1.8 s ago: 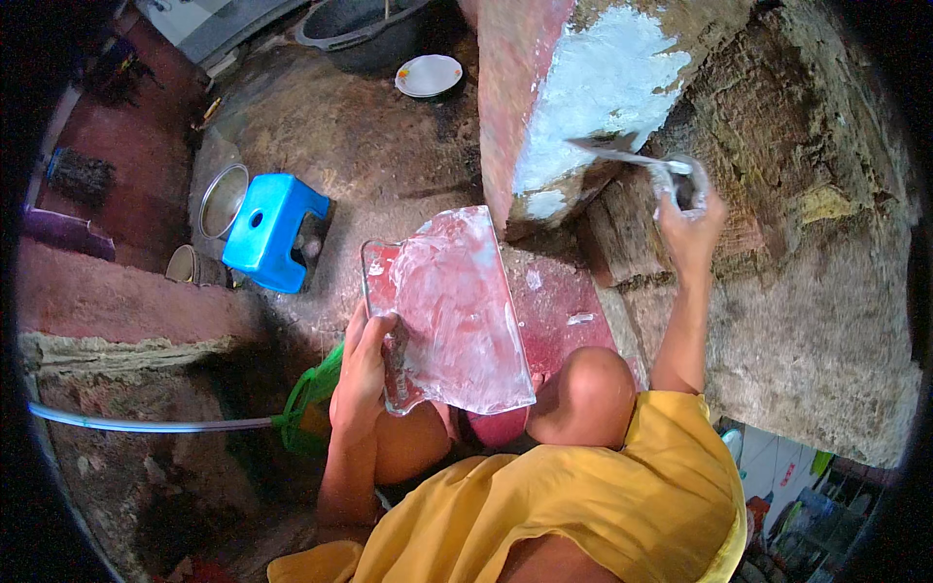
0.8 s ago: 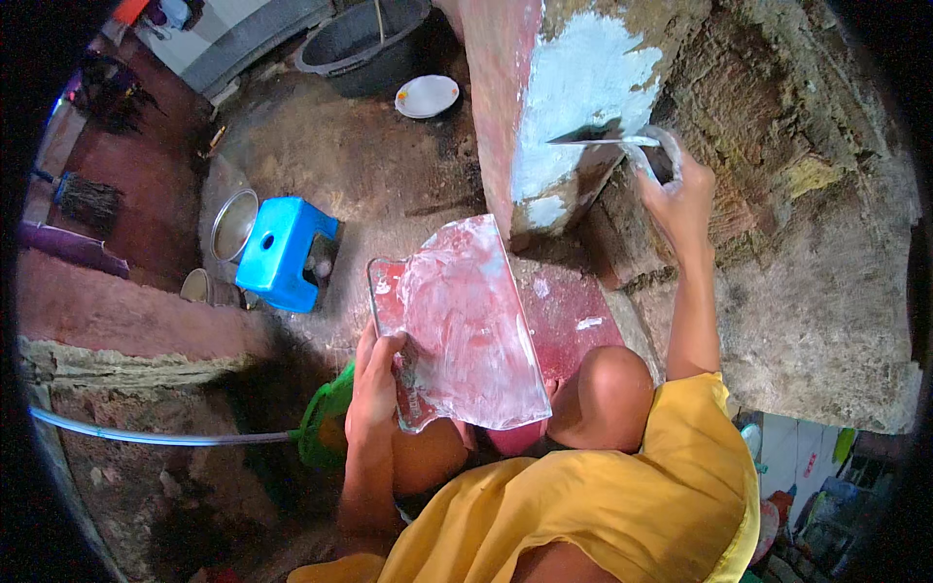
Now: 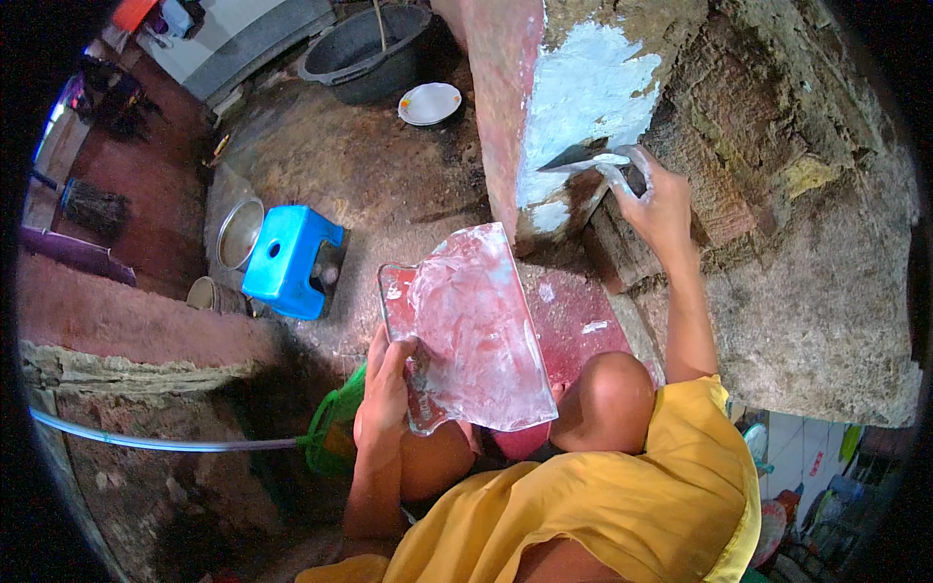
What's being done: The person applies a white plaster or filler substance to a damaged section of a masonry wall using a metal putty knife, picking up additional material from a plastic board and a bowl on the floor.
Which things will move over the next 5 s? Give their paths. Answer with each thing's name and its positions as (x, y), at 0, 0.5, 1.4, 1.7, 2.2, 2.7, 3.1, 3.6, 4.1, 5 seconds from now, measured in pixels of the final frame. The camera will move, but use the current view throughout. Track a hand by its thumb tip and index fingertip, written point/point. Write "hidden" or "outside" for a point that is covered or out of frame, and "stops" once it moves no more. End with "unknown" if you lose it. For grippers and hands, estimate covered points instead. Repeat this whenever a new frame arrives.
metal putty knife: (586, 163) (591, 157) (621, 141) (611, 136) (650, 116) (638, 100) (635, 101) (635, 103) (623, 105) (615, 132)
right hand: (617, 174)/(626, 151) (631, 169)/(636, 146) (657, 150)/(664, 127) (641, 147)/(651, 127) (685, 128)/(693, 102) (675, 112)/(684, 85) (674, 113)/(681, 80) (673, 113)/(679, 84) (667, 117)/(670, 79) (656, 137)/(660, 107)

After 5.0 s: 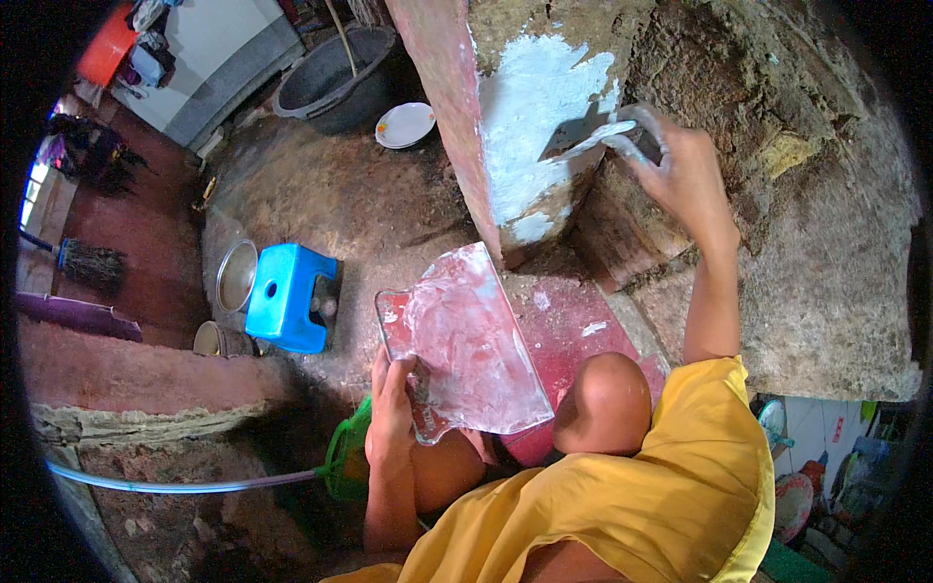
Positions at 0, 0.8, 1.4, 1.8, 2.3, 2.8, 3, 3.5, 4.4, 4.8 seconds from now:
metal putty knife: (590, 143) (620, 124) (572, 213) (521, 289) (551, 299) (571, 286) (546, 281) (564, 269) (529, 270) (563, 268)
plaster-smeared red plastic board: (462, 345) (460, 347) (465, 337) (456, 343) (464, 345) (442, 325) (445, 328) (444, 346) (434, 334) (420, 349)
left hand: (406, 363)/(406, 339) (406, 360)/(407, 339) (390, 355)/(409, 348) (402, 352)/(420, 341) (406, 355)/(418, 345) (391, 354)/(404, 337) (396, 353)/(407, 337) (385, 350)/(390, 322) (390, 337)/(399, 326) (369, 339)/(376, 313)
right hand: (632, 143)/(633, 112) (655, 136)/(664, 102) (611, 249)/(629, 204) (557, 289)/(538, 279) (575, 321)/(560, 299) (596, 301)/(588, 292) (570, 298)/(560, 284) (598, 258)/(587, 228) (569, 283)/(543, 272) (589, 260)/(581, 227)

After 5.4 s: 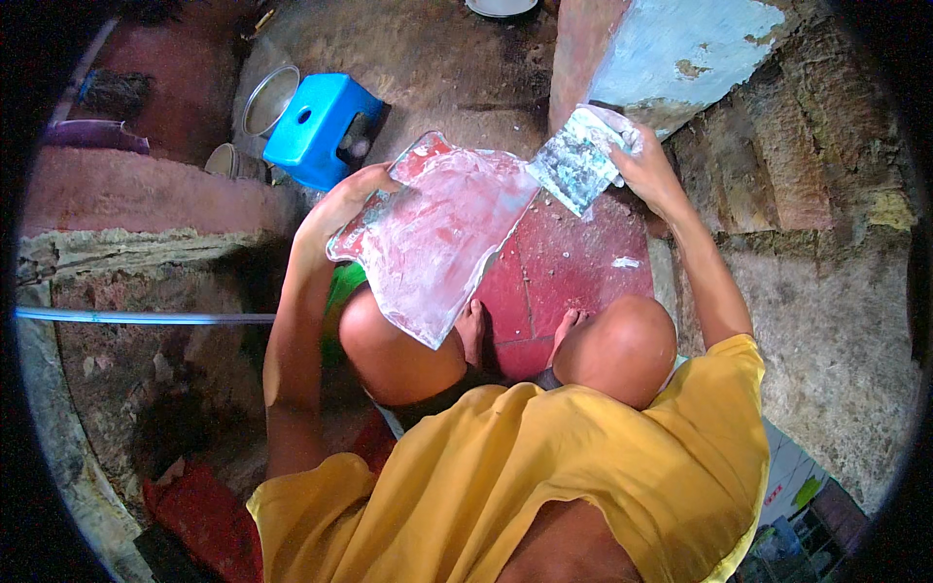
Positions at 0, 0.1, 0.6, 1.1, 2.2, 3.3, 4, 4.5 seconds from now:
metal putty knife: (583, 160) (578, 164) (540, 215) (699, 170) (697, 90) (678, 90) (699, 67) (683, 77)
plaster-smeared red plastic board: (433, 230) (434, 227) (453, 217) (400, 177) (426, 195) stops
left hand: (392, 181)/(404, 182) (399, 178)/(414, 181) (433, 182)/(443, 190) (338, 188)/(361, 179) (350, 213)/(375, 195) stops
right hand: (603, 144)/(601, 123) (597, 151)/(586, 127) (552, 195)/(532, 172) (705, 217)/(733, 146) (735, 123)/(741, 115) (721, 113)/(738, 92) (745, 99)/(764, 74) (728, 101)/(741, 71)

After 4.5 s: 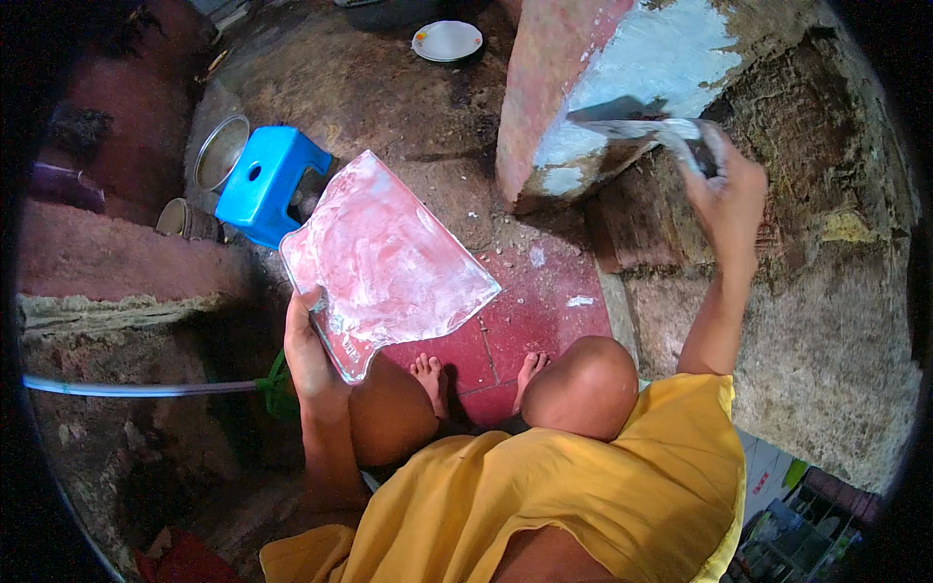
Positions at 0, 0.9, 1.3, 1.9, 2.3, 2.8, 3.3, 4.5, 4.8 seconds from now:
metal putty knife: (637, 130) (620, 96) (618, 113) (630, 114) (542, 185) (541, 251) (546, 249) (539, 237) (528, 257)
plaster-smeared red plastic board: (383, 264) (386, 263) (384, 262) (388, 266) (400, 251) (388, 249) (411, 244) (427, 294) (426, 296)
left hand: (316, 293)/(335, 266) (319, 291)/(338, 267) (318, 292)/(337, 266) (322, 289)/(340, 263) (328, 253)/(346, 227) (323, 247)/(338, 222) (359, 231)/(371, 229) (393, 265)/(403, 233) (400, 268)/(405, 238)
right hand: (681, 150)/(695, 118) (668, 119)/(673, 85) (668, 137)/(669, 101) (674, 137)/(678, 105) (574, 193)/(552, 176) (570, 241)/(557, 232) (585, 249)/(578, 232) (565, 223)/(555, 203) (546, 239)/(530, 219)

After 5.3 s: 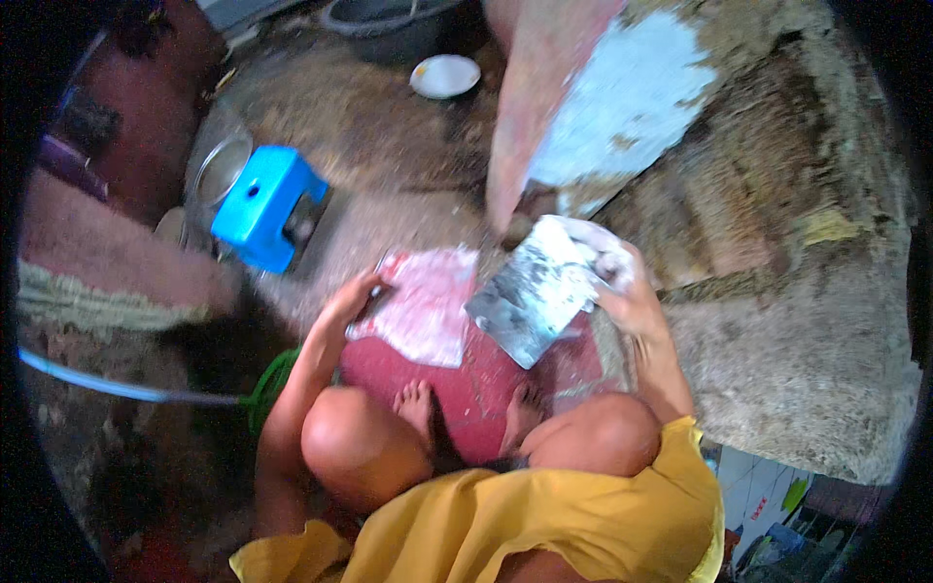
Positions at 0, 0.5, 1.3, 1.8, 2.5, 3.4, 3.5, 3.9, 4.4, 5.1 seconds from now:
metal putty knife: (536, 287) (689, 214) (674, 75) (689, 56) (666, 50) (675, 46) (655, 57) (651, 51) (654, 87) (667, 49)
left hand: (390, 274)/(401, 273) (390, 273)/(399, 253) stops
right hand: (579, 272)/(569, 222) (727, 268)/(740, 193) (739, 87)/(741, 43) (755, 77)/(758, 29) (724, 66)/(732, 25) (734, 50)/(740, 17) (725, 56)/(730, 23) (725, 57)/(733, 28) (722, 94)/(727, 55) (729, 68)/(739, 28)

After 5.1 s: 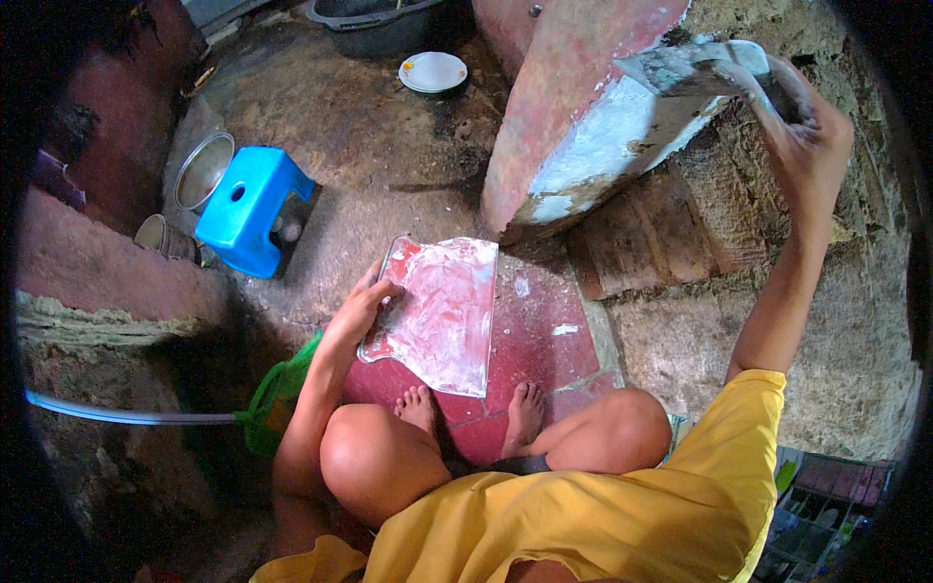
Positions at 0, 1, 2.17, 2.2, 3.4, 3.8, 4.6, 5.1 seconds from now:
metal putty knife: (692, 69) (665, 70) (691, 87) (700, 84) (696, 85) (688, 83) (509, 256) (534, 261)
plaster-smeared red plastic board: (434, 313) (429, 311) (414, 305) (417, 304) (423, 304) (416, 305) (421, 307) (398, 295)
left hand: (396, 288)/(398, 261) (394, 290)/(396, 263) (374, 289)/(378, 268) (373, 289)/(377, 267) (381, 290)/(388, 268) (376, 289)/(381, 267) (378, 278)/(372, 240) (352, 282)/(353, 243)
right hand: (749, 92)/(762, 57) (729, 90)/(735, 59) (740, 99)/(754, 89) (750, 100)/(764, 90) (742, 112)/(756, 91) (735, 104)/(751, 90) (550, 234)/(537, 238) (563, 254)/(547, 240)

